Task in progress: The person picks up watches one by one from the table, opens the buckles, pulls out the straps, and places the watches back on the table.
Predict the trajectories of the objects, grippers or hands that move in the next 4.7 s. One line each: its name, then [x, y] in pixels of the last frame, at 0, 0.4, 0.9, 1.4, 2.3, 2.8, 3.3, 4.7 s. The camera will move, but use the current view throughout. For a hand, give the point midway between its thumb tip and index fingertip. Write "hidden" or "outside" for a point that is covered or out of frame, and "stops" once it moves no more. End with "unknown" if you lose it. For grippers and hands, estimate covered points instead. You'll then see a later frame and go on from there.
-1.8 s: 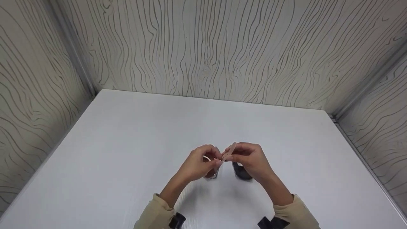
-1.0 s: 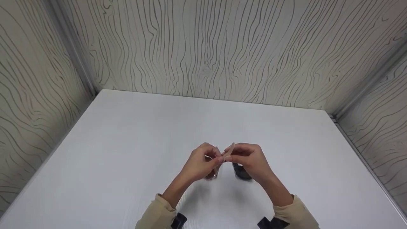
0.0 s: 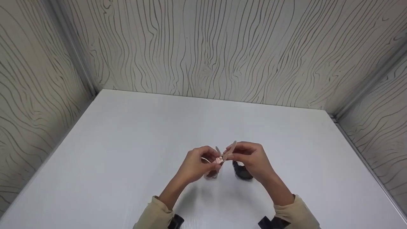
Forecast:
pink wristwatch: [217, 165] [217, 165] [217, 166] [217, 167] [218, 170] [219, 169] [219, 168] [199, 172]
left hand: [225, 166] [223, 167] [224, 165] [225, 164] [223, 161] [220, 159] [214, 156] [192, 159]
right hand: [231, 160] [230, 159] [230, 160] [227, 163] [227, 165] [230, 164] [236, 161] [214, 161]

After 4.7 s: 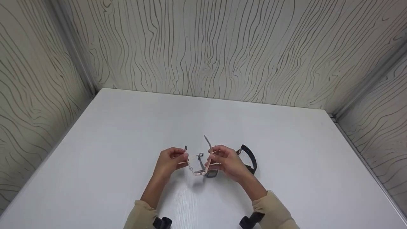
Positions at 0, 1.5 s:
pink wristwatch: [199, 170] [178, 173]
left hand: [191, 158] [173, 164]
right hand: [213, 160] [192, 166]

